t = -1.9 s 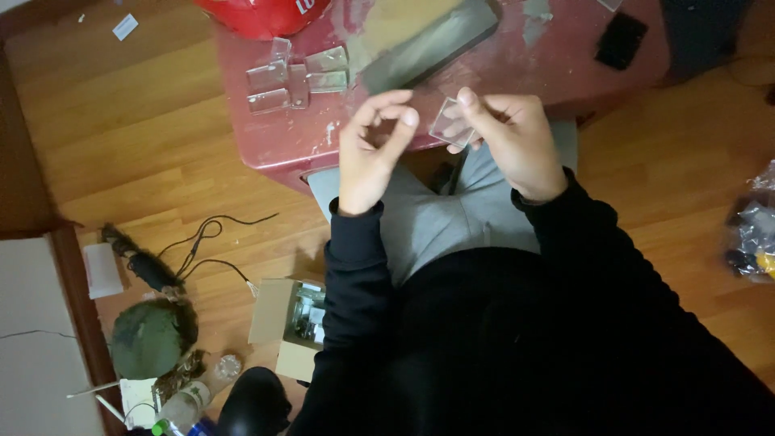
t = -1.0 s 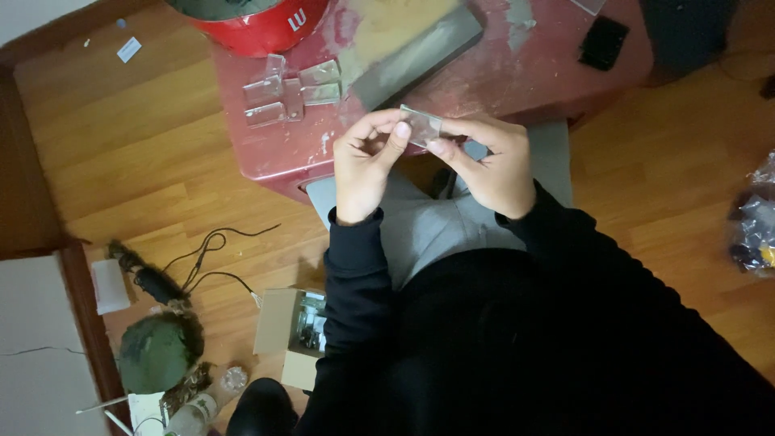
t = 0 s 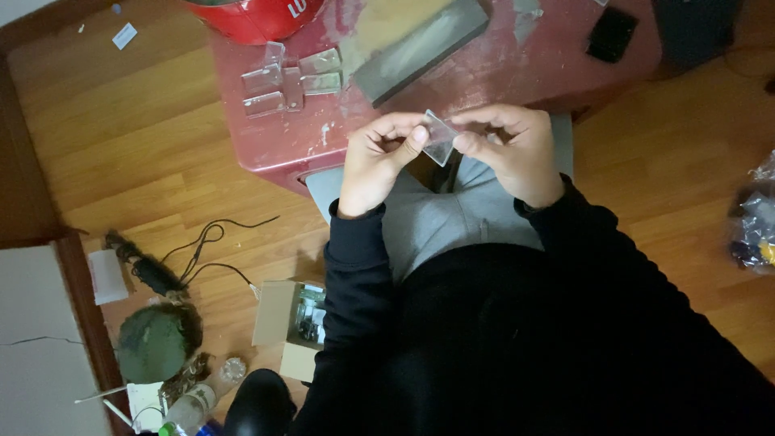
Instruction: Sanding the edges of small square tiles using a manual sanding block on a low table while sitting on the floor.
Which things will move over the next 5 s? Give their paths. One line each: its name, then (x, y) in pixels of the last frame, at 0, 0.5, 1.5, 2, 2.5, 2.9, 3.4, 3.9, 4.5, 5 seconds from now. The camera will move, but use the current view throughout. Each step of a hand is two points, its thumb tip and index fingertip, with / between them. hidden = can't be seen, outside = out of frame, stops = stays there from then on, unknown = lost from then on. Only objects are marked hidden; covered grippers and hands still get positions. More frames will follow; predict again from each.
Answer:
clear square glass tile: (438, 137) (432, 137) (448, 123) (452, 109) (458, 109) (473, 110) (460, 118) (456, 142) (447, 139) (356, 283)
left hand: (428, 130)/(429, 117) (423, 123)/(428, 114) (442, 137)/(433, 111) (441, 133)/(425, 94) (438, 121)/(446, 118) (435, 115)/(451, 104) (443, 122)/(439, 103) (445, 135)/(446, 123) (435, 133)/(435, 117) (190, 264)/(170, 262)
right hand: (452, 141)/(458, 122) (432, 170)/(443, 161) (438, 150)/(455, 124) (439, 145)/(442, 101) (481, 114)/(474, 108) (477, 117)/(466, 109) (468, 131)/(464, 104) (475, 124)/(473, 108) (463, 146)/(467, 125) (422, 191)/(416, 190)

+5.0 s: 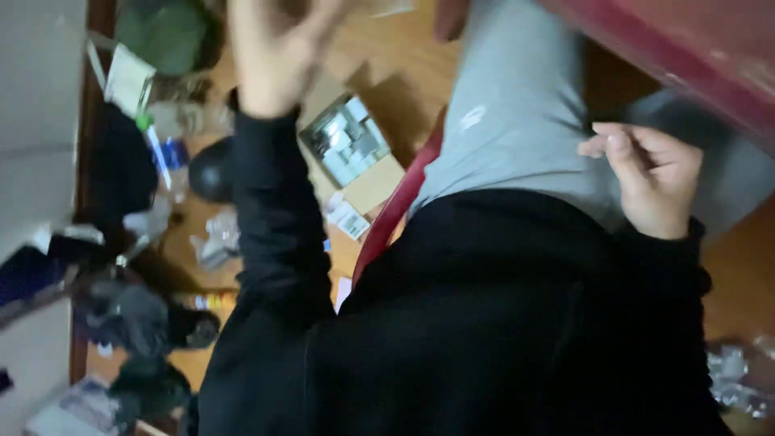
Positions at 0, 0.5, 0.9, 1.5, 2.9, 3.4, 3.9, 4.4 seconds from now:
clear square glass tile: (429, 167) (339, 184) (364, 159) hidden hidden hidden hidden hidden
left hand: outside (341, 177)/(338, 175) (366, 157)/(361, 156) (359, 157)/(358, 162) (527, 122)/(478, 69) (520, 139)/(491, 87) (502, 134)/(468, 86) (490, 132)/(458, 82)
right hand: (612, 138)/(600, 131) (615, 93)/(603, 98) (622, 93)/(609, 98) (599, 120)/(594, 113) (658, 143)/(645, 134) outside outside outside

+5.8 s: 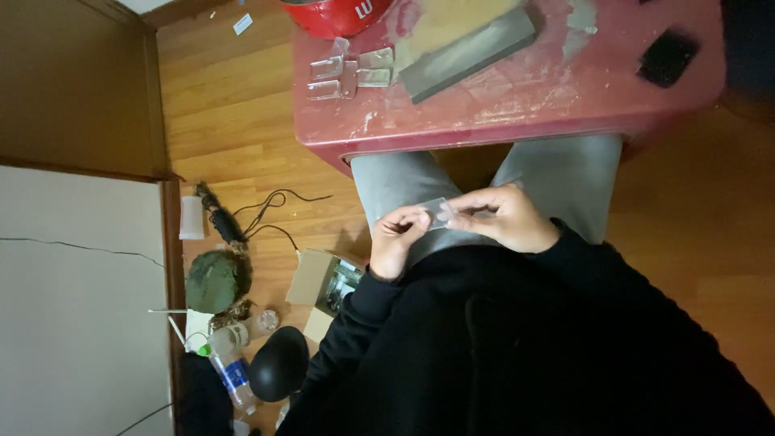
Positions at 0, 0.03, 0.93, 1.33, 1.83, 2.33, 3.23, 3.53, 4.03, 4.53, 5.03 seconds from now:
clear square glass tile: (436, 213) (438, 214) (546, 159) (560, 103) (467, 66) (482, 61) (475, 56) (489, 42) (491, 40) (496, 41) (492, 47)
left hand: (428, 217)/(425, 211) (429, 217)/(427, 212) (441, 99)/(418, 63) (428, 99)/(409, 68) (404, 91)/(395, 80) (416, 90)/(410, 85) (416, 87)/(410, 81) stops
right hand: (454, 228)/(450, 207) (457, 232)/(452, 209) (567, 167)/(536, 136) (559, 117)/(570, 89) (465, 69)/(478, 50) (477, 55)/(488, 49) (468, 52)/(480, 42) (482, 35)/(495, 23) (485, 34)/(495, 22) (486, 37)/(501, 24) (487, 41)/(497, 38)

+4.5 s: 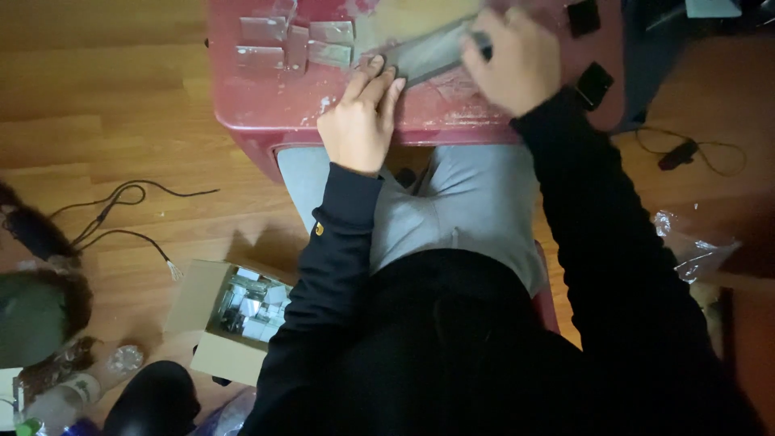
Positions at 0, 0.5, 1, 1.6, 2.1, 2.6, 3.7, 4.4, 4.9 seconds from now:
clear square glass tile: (481, 42) (476, 48) (467, 59) (475, 43) (439, 64) (436, 71) (425, 76) (403, 83) (446, 79)
left hand: (396, 79)/(385, 69) (396, 79)/(386, 67) (397, 80)/(386, 72) (397, 80)/(386, 71) (395, 81)/(384, 72) (395, 80)/(384, 71) (393, 94)/(363, 51) (386, 94)/(357, 46) (393, 95)/(358, 49)
right hand: (467, 36)/(481, 26) (466, 41)/(476, 40) (458, 52)/(466, 50) (463, 33)/(478, 27) (426, 59)/(441, 45) (423, 61)/(439, 55) (414, 74)/(428, 63) (397, 86)/(405, 65) (434, 74)/(444, 74)

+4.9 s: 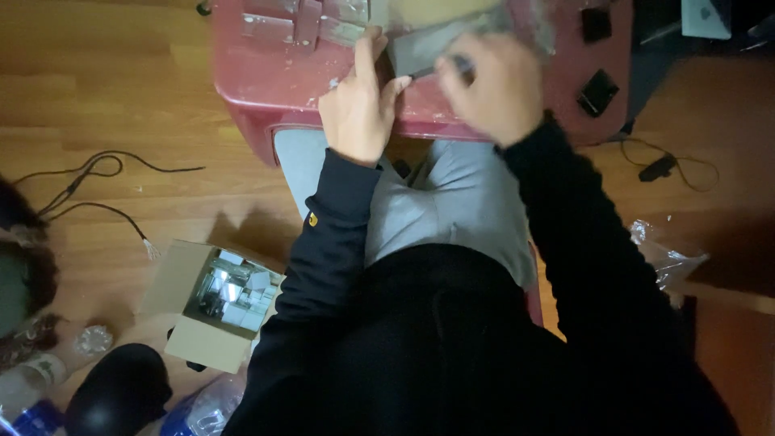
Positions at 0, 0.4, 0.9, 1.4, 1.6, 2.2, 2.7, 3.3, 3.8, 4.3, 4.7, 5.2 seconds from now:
clear square glass tile: (460, 65) (492, 45) (463, 52) (446, 59) (477, 27) (466, 37) (472, 33) (468, 32) (441, 58) (427, 70) (455, 45) (435, 59)
left hand: (402, 79)/(370, 26) (396, 80)/(388, 49) (394, 78)/(385, 56) stops
right hand: (448, 59)/(458, 60) (481, 36)/(493, 40) (456, 49)/(470, 41) (441, 57)/(453, 54) (475, 25)/(491, 22) (462, 33)/(479, 35) (469, 32)/(484, 24) (466, 29)/(482, 25) (436, 59)/(446, 50) (425, 66)/(432, 56) (454, 39)/(464, 31) (431, 62)/(439, 54)

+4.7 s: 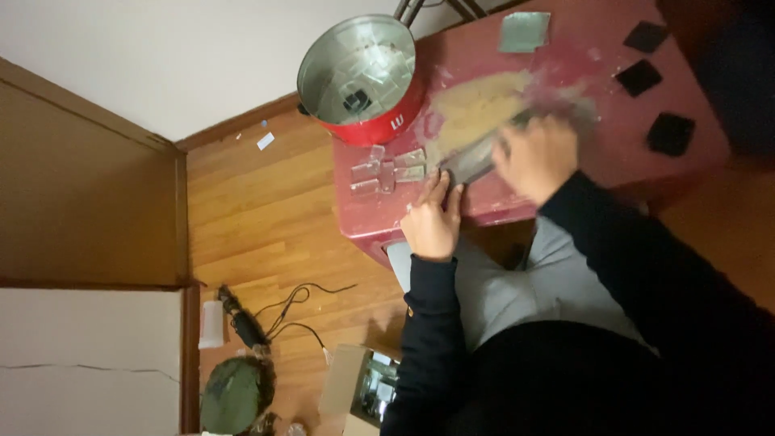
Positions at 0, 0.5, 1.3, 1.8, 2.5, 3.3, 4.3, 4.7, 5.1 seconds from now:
clear square glass tile: (501, 145) (488, 160) (517, 152) (507, 183) (496, 205) (505, 201) (524, 168) (522, 125) (490, 146)
left hand: (461, 188)/(447, 173) (462, 188)/(448, 174) (461, 186)/(446, 176) (497, 202)/(489, 179) (458, 183)/(464, 178) (499, 218)/(493, 201) (462, 187)/(455, 184) (444, 190)/(426, 175) (445, 187)/(428, 170)
right hand: (498, 142)/(506, 133) (484, 164)/(492, 155) (544, 133)/(508, 161) (520, 158)/(493, 193) (504, 179)/(496, 219) (512, 171)/(512, 214) (512, 172)/(521, 169) (518, 134)/(522, 127) (482, 149)/(482, 149)

